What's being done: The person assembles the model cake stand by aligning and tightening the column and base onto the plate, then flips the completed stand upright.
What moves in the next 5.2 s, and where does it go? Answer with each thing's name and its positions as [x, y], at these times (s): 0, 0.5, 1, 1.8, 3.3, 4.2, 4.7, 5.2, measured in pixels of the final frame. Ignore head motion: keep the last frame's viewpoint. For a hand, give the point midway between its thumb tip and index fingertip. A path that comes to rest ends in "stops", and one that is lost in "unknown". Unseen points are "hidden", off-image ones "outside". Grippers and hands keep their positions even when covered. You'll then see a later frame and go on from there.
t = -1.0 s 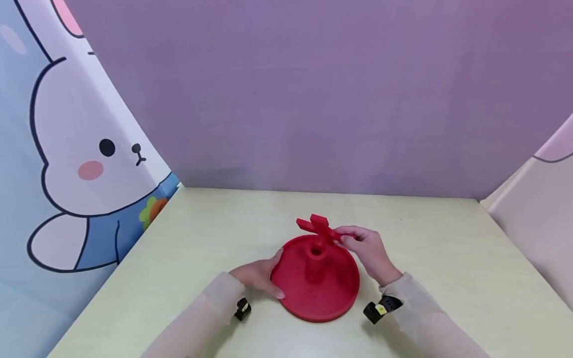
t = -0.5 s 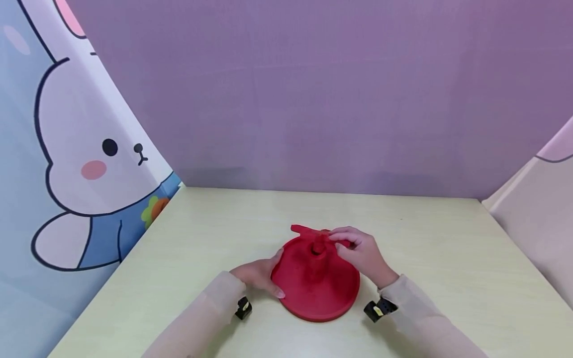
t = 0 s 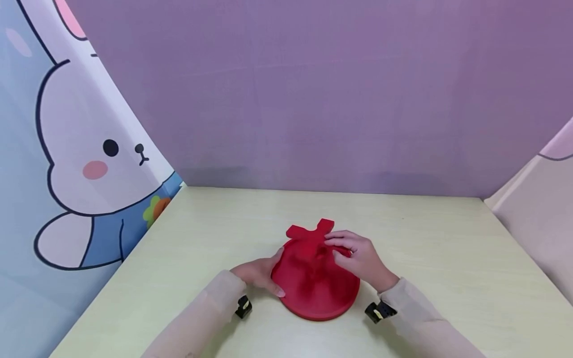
right hand: [327, 249] [327, 252] [327, 258] [325, 239] [316, 256] [318, 252] [317, 257] [321, 248]

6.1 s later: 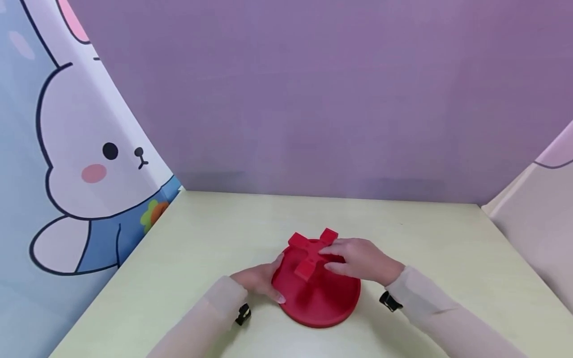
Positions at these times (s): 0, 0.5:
right hand: [323, 262] [324, 245]

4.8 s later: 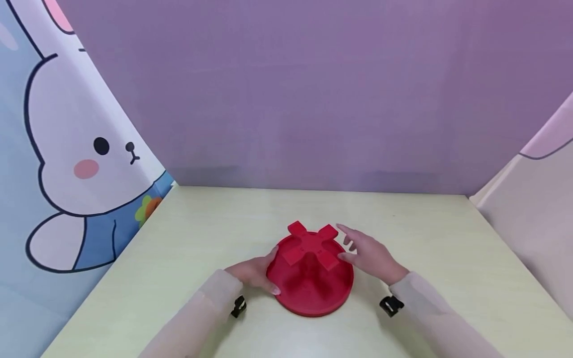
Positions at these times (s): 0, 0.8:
left hand: [279, 270] [278, 258]
right hand: [336, 242] [345, 261]

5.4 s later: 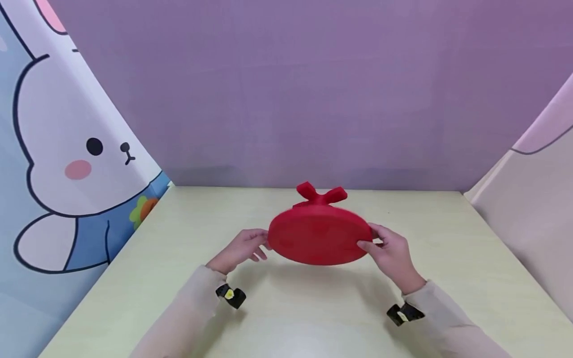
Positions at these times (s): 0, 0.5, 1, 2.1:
left hand: [270, 239] [276, 231] [276, 226] [272, 226]

